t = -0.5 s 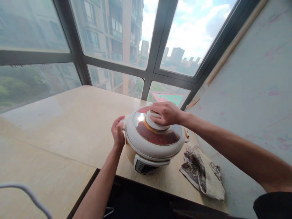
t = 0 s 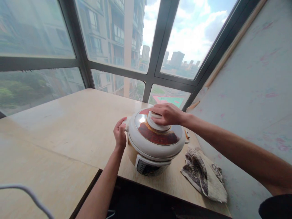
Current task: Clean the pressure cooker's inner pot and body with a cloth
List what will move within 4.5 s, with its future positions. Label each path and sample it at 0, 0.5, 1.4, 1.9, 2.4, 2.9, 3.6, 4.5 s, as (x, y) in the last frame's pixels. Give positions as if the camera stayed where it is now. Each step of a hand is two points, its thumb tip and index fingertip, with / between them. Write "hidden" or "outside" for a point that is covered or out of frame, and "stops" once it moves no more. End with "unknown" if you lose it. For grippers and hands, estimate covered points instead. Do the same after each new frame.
white and gold pressure cooker: (153, 146) (153, 145) (154, 145) (176, 147) (201, 148) (200, 149) (198, 147) (198, 147)
white and red cooker lid with handle: (156, 131) (156, 131) (156, 133) (178, 137) (202, 138) stops
right hand: (152, 118)/(150, 115) (167, 123)/(163, 111) (186, 136)/(177, 129) (209, 140)/(195, 130) unknown

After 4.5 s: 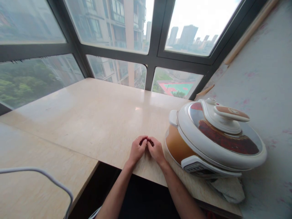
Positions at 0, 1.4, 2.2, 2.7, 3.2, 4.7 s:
right hand: (148, 141)/(144, 140) (148, 141)/(144, 140) (148, 141)/(144, 139) (148, 141)/(144, 140) (148, 141)/(144, 140) (151, 146)/(147, 143)

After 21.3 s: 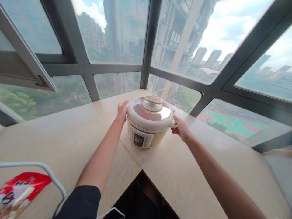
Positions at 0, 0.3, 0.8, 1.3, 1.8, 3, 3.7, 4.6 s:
white and gold pressure cooker: (150, 123) (149, 123) (150, 123) (150, 131) (169, 155) (210, 181) (211, 182) (212, 185)
white and red cooker lid with handle: (151, 110) (151, 109) (151, 110) (152, 118) (174, 142) (220, 169) (220, 170) (221, 174)
left hand: (129, 101)/(128, 103) (131, 102)/(131, 103) (130, 104)/(131, 106) (126, 112)/(128, 115) (145, 124)/(145, 128) (185, 137)/(182, 139) (186, 138)/(183, 141) (183, 137)/(182, 141)
right hand: (172, 114)/(173, 122) (172, 116)/(172, 123) (174, 118)/(173, 123) (175, 126)/(179, 131) (206, 159)/(208, 165) (288, 205)/outside (237, 147)/(225, 136) (233, 155)/(221, 139)

